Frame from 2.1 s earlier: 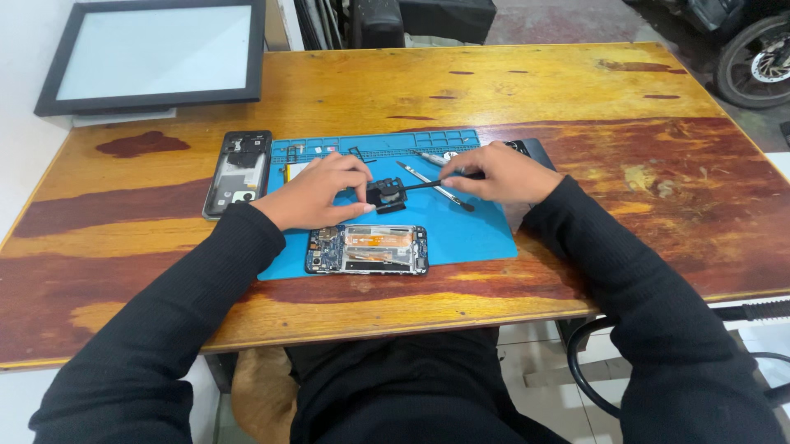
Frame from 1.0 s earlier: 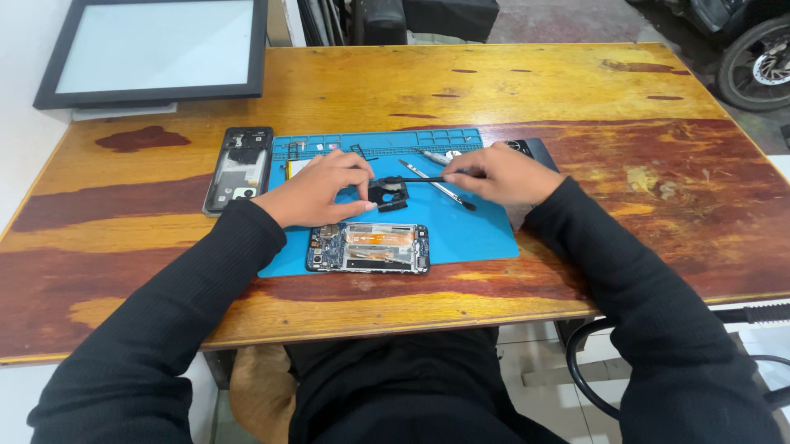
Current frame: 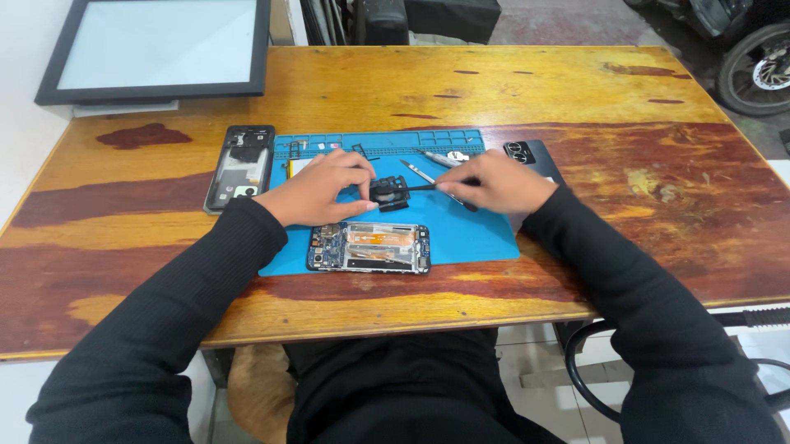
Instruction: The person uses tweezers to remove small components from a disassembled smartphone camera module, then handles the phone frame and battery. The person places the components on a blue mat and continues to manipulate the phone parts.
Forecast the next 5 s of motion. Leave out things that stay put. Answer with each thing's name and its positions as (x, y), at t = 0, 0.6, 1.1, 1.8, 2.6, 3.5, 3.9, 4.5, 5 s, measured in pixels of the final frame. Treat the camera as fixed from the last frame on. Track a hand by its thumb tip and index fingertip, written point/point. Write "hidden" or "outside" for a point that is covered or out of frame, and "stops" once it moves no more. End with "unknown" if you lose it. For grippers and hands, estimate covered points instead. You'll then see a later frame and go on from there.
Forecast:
left hand: (370, 210)/(358, 207) (370, 211)/(353, 207) (370, 210)/(354, 206) (370, 209)/(354, 205) (370, 209)/(360, 202) (369, 208)/(379, 184) stops
right hand: (449, 194)/(442, 190) (438, 200)/(430, 194) (440, 200)/(434, 195) (454, 185)/(447, 180) (441, 196)/(422, 180) (441, 192)/(422, 179) (448, 191)/(430, 178) (440, 195)/(421, 185) (451, 187)/(434, 175)

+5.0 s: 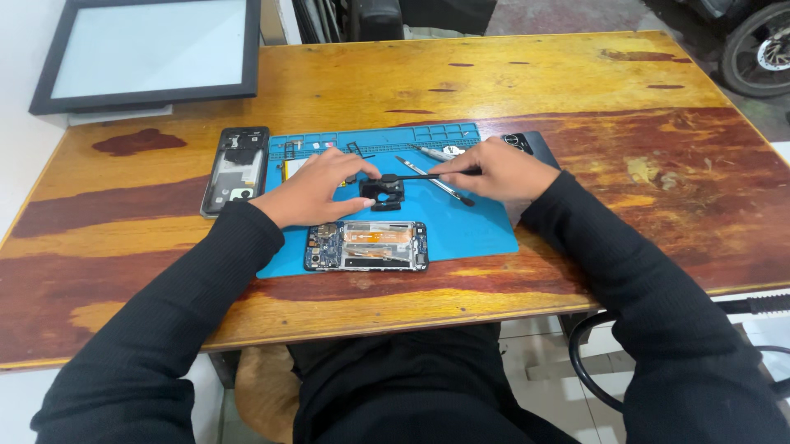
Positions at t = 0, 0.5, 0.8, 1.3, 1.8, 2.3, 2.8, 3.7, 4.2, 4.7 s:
left hand: (369, 207)/(376, 180) (367, 208)/(372, 191) (367, 209)/(366, 197) stops
right hand: (447, 182)/(430, 171) (454, 181)/(436, 172) (450, 190)/(433, 178) (449, 190)/(436, 182) (449, 188)/(442, 183) (449, 184)/(424, 173) (452, 180)/(436, 172) (455, 179)/(447, 173) stops

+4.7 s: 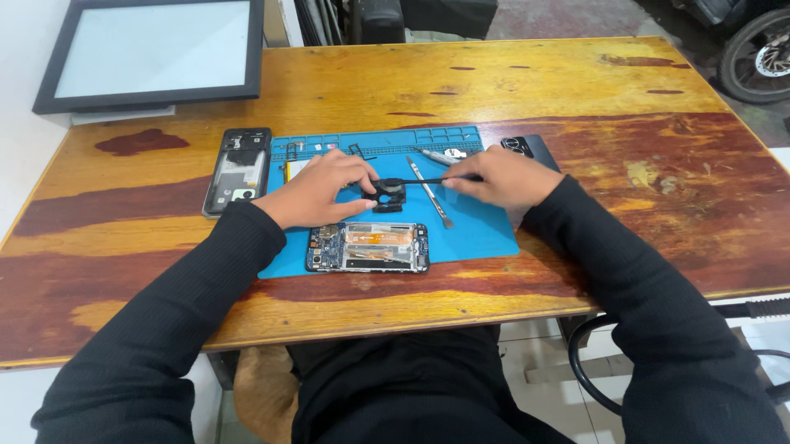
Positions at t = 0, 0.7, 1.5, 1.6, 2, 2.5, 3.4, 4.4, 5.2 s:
black cleaning brush: (431, 180) (435, 186) (422, 187) (429, 185) (428, 189) (432, 188) (422, 200) (422, 202) (433, 182)
left hand: (370, 209)/(367, 198) (367, 208)/(365, 197) (368, 209)/(364, 197) (367, 208)/(364, 197) (368, 209)/(349, 207) (369, 208)/(349, 205) (363, 201)/(344, 203) (366, 205)/(344, 205) (369, 205)/(370, 190)
right hand: (448, 187)/(445, 179) (453, 192)/(447, 186) (440, 198)/(423, 183) (444, 194)/(426, 181) (444, 198)/(431, 185) (449, 196)/(436, 185) (440, 208)/(428, 198) (439, 209)/(430, 198) (451, 191)/(437, 177)

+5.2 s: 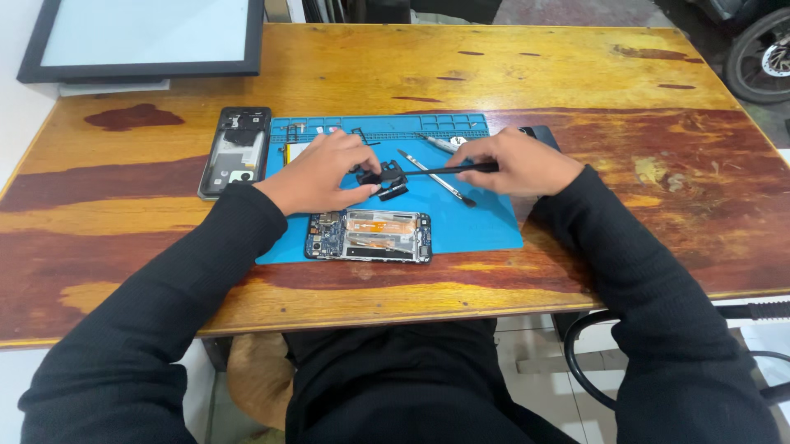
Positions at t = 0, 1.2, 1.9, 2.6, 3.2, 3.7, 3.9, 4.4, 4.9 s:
black cleaning brush: (439, 170) (442, 171) (439, 168) (432, 185) (434, 189) (432, 177) (430, 180) (435, 167) (439, 165)
left hand: (373, 192)/(374, 177) (383, 209)/(381, 164) (382, 205)/(380, 163) (367, 203)/(374, 164) (366, 210)/(371, 164) (367, 209)/(372, 163) stops
right hand: (458, 180)/(444, 166) (464, 183)/(453, 172) (463, 179)/(458, 178) (459, 195)/(450, 187) (465, 198)/(450, 186) (453, 191)/(438, 175) (451, 193)/(435, 176) (455, 179)/(441, 161) (461, 175)/(446, 159)

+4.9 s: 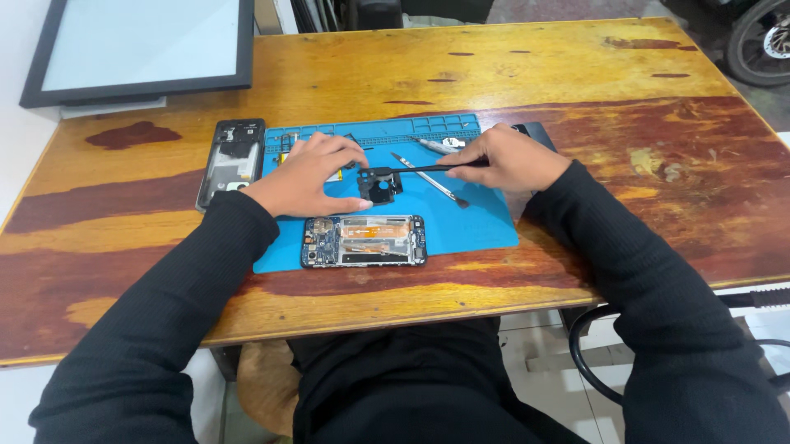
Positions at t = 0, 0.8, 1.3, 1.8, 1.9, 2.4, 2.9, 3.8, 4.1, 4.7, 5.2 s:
black cleaning brush: (430, 168) (434, 172) (448, 179) (449, 181) (449, 181) (447, 179) (449, 180) (447, 178) (447, 175) (434, 163) (440, 171)
small black camera module cover: (379, 185) (374, 184) (375, 186) (318, 144) (294, 133) (297, 160) (298, 160) (298, 160) (298, 160) hidden hidden
black phone midframe: (232, 163) (232, 163) (232, 163) (232, 163) (232, 163) (232, 163) (228, 166) (243, 136) (319, 132) (392, 199) (334, 217)
left hand: (364, 210)/(363, 171) (363, 211)/(363, 170) (364, 210)/(365, 172) (308, 172)/(301, 127) (288, 162)/(270, 121) (281, 180)/(277, 148) (260, 144)/(225, 112) (248, 107)/(241, 75) (286, 119)/(278, 73) (346, 222)/(352, 165) (342, 223)/(346, 171)
right hand: (452, 177)/(437, 162) (458, 181)/(440, 166) (469, 183)/(472, 173) (473, 186)/(475, 176) (473, 186)/(473, 175) (473, 183)/(474, 174) (473, 185)/(474, 174) (471, 184)/(473, 174) (469, 180)/(471, 170) (457, 167)/(455, 166) (460, 173)/(459, 166)

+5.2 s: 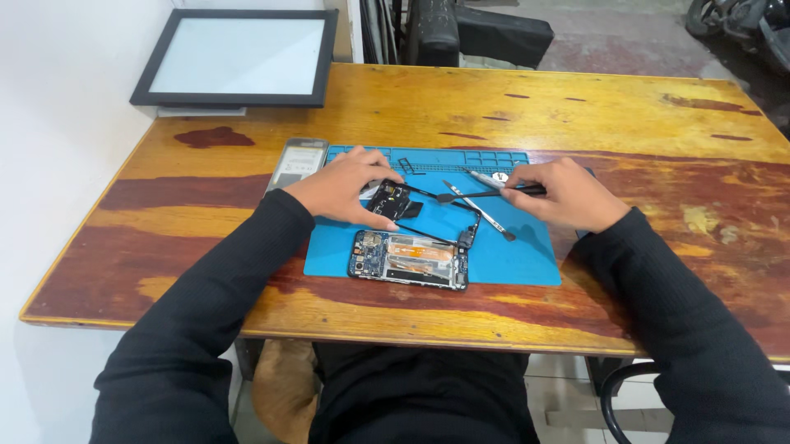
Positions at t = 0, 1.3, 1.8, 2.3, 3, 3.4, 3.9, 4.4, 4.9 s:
black cleaning brush: (489, 194) (501, 189) (495, 195) (467, 197) (458, 193) (470, 180) (455, 187) (449, 191) (443, 190)
black phone midframe: (423, 213) (488, 193) (431, 204) (393, 217) (414, 208) (428, 205) (427, 203) stops
left hand: (389, 233)/(398, 185) (394, 225)/(403, 179) (388, 229)/(399, 183) (387, 233)/(396, 188) (388, 231)/(397, 184) (388, 228)/(398, 180) (388, 228)/(397, 181) (389, 227)/(395, 176) (387, 227)/(397, 169)
right hand: (509, 197)/(508, 191) (515, 192)/(515, 187) (519, 196)/(508, 189) (488, 204)/(488, 197) (480, 198)/(484, 192) (488, 184)/(499, 187) (472, 196)/(476, 186) (472, 204)/(467, 192) (465, 203)/(460, 189)

